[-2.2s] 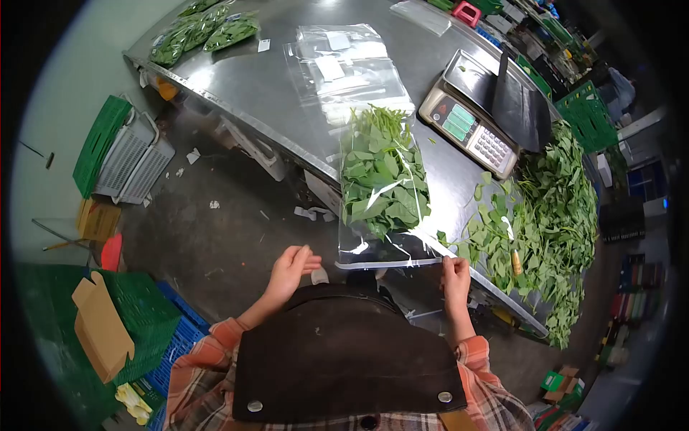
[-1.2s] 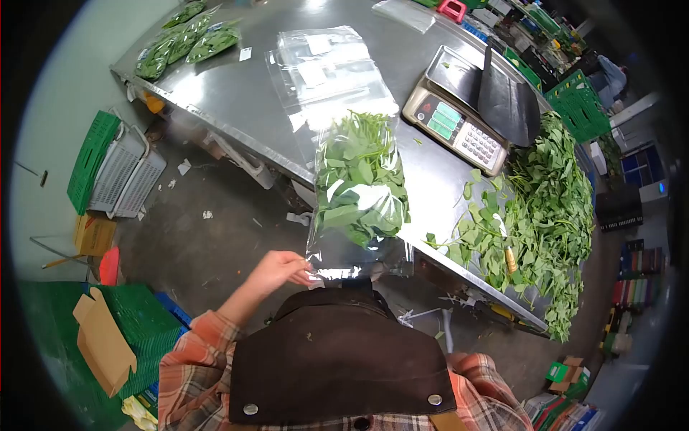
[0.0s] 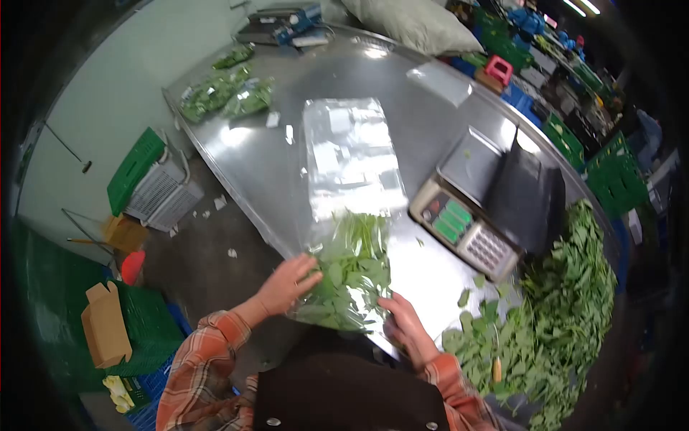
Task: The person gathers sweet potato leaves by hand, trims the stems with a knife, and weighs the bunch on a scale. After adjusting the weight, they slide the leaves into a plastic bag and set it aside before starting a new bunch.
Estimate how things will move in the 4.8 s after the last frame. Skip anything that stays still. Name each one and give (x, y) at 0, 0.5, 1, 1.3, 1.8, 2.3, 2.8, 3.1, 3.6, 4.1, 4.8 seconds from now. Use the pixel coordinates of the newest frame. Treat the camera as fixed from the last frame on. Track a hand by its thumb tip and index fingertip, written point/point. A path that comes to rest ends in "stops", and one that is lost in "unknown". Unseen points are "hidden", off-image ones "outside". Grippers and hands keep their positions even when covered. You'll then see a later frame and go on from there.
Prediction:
clear plastic bag of sweet potato leaves: (347, 272) (267, 83) hidden hidden hidden hidden hidden hidden hidden hidden hidden
bunch of sweet potato leaves: hidden hidden hidden hidden (600, 274) (591, 268) (630, 249) (598, 260) (594, 252) (593, 253) (621, 220)
left hand: (302, 286)/(319, 271) (238, 90)/(236, 93) (432, 231)/(436, 239) (492, 332)/(490, 337) (524, 349)/(518, 353) (531, 354)/(526, 354) (527, 350)/(522, 348) (523, 347)/(520, 345) (528, 345)/(523, 345) (528, 345)/(526, 343) (530, 339)/(526, 339)
right hand: (382, 296)/(376, 293) (429, 302)/(418, 303) (466, 331)/(458, 332) (569, 342)/(567, 338) (604, 296)/(602, 288) (584, 301)/(589, 287) (625, 284)/(623, 275) (603, 284)/(604, 274) (598, 283)/(601, 269) (602, 277)/(601, 266) (614, 255)/(614, 250)

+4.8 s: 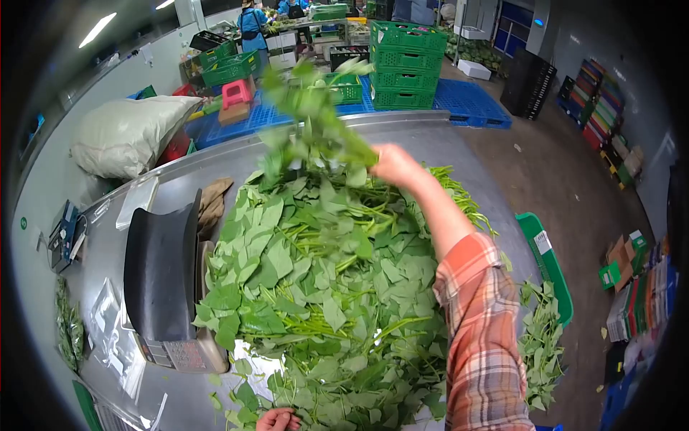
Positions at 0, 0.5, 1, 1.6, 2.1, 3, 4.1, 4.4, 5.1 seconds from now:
knife with wooden handle: hidden hidden hidden hidden hidden hidden outside outside (390, 400)
bunch of sweet potato leaves: (321, 121) (317, 173) (382, 152) (378, 395) (376, 413) outside outside outside outside
left hand: (286, 414)/(293, 411) (287, 414)/(292, 411) outside/(297, 427) outside/(337, 403) outside outside outside outside outside
right hand: (366, 168)/(360, 163) (361, 185)/(358, 173) (415, 200)/(416, 184) (388, 409)/(385, 395) (390, 418)/(383, 409) outside outside outside (393, 412)/(400, 405)

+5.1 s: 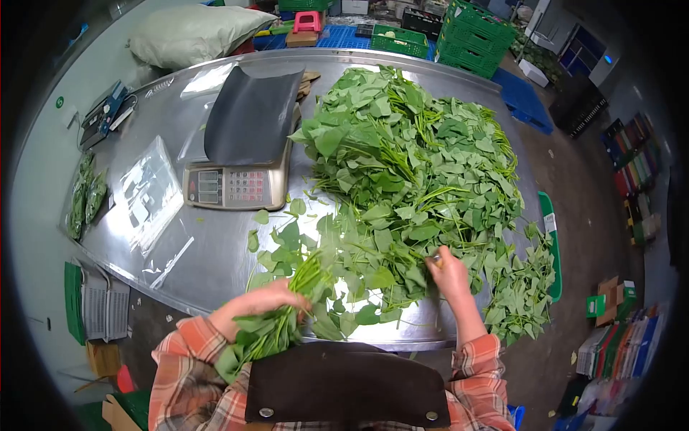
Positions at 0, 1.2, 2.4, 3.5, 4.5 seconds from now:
knife with wooden handle: (424, 258) (393, 275) (403, 280) stops
bunch of sweet potato leaves: (280, 312) (295, 286) hidden hidden (281, 306)
left hand: (312, 305)/(310, 307) (319, 268)/(313, 260) (403, 359)/(411, 336) unknown
right hand: (428, 263)/(436, 256) (390, 291)/(404, 277) (346, 354)/(410, 347) unknown

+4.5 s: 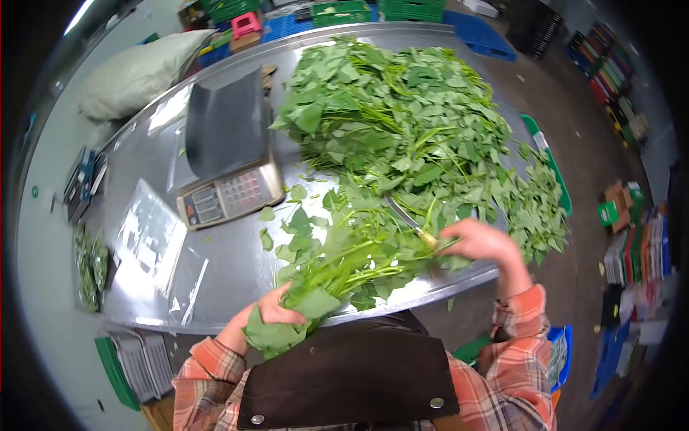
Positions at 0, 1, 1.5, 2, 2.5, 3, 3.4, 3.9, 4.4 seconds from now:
bunch of sweet potato leaves: (314, 289) (331, 279) (316, 274) (312, 267) (313, 266) (310, 262) (310, 264) (314, 293) (329, 287)
left hand: (306, 324)/(317, 288) (340, 315)/(323, 283) (311, 312)/(304, 270) (300, 296)/(320, 262) (310, 287)/(330, 262) (300, 294)/(288, 265) (305, 298)/(291, 269) (292, 322)/(296, 288) (327, 322)/(319, 293)
right hand: (441, 248)/(437, 242) (393, 224)/(403, 185) (432, 177)/(425, 168) (420, 202)/(415, 200) (368, 226)/(366, 212) (381, 222)/(378, 210) (410, 172)/(404, 168) (378, 253)/(349, 239) (386, 216)/(389, 222)

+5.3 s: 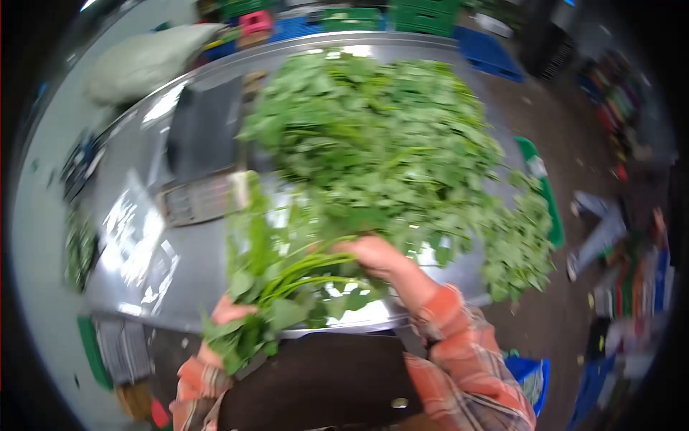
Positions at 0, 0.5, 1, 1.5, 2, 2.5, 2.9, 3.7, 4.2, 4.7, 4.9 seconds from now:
bunch of sweet potato leaves: (267, 291) (222, 290) (222, 288) (228, 276) (220, 291) (236, 283) (240, 284) (233, 296) (213, 293) (209, 308) (199, 307)
left hand: (245, 310)/(247, 285) (222, 305)/(225, 288) (224, 304)/(225, 283) (245, 297)/(235, 270) (240, 317)/(230, 278) (252, 315)/(244, 275) (257, 308)/(247, 273) (235, 321)/(239, 301) (224, 302)/(240, 288) (226, 318)/(243, 314) (215, 321)/(229, 319)
right hand: (329, 248)/(323, 248) (390, 186)/(388, 195) (290, 270)/(280, 235) (283, 279)/(274, 264) (371, 189)/(364, 191) (299, 258)/(298, 261) (304, 252)/(301, 234) (396, 180)/(388, 178) (361, 192)/(356, 199) (284, 269)/(274, 242) (291, 345)/(265, 336)

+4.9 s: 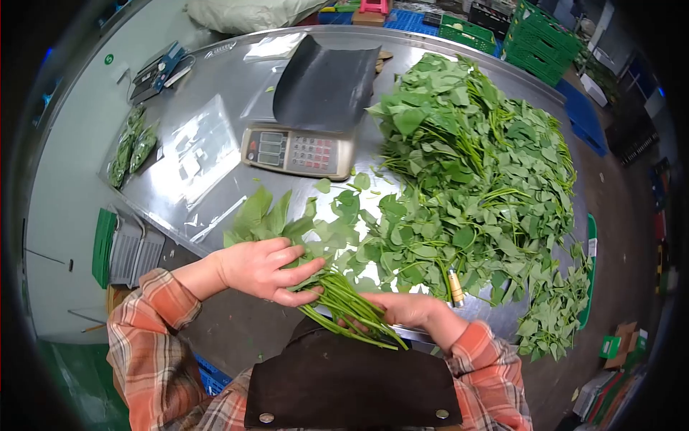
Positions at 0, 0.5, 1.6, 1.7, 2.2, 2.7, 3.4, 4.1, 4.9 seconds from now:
bunch of sweet potato leaves: (307, 269) (361, 196) (310, 223) (297, 196) (310, 46) (318, 66) stops
bunch of sweet potato leaves: hidden hidden hidden hidden (438, 133) (453, 137) (411, 185) (367, 203) (360, 262)
left hand: (296, 283)/(319, 288) (252, 239)/(248, 221) (307, 260)/(328, 260) (303, 244)/(318, 237) (318, 73)/(303, 66) (345, 95)/(345, 70) (412, 190)/(445, 171) (369, 202)/(397, 184) (341, 293)/(388, 252)
right hand: (363, 331)/(333, 312) (354, 242)/(356, 245) (303, 277)/(298, 288) (302, 285)/(303, 293) (384, 256)/(383, 248) (477, 161)/(486, 147) (499, 188)/(500, 181) (505, 137)/(501, 125) (392, 295)/(381, 291)

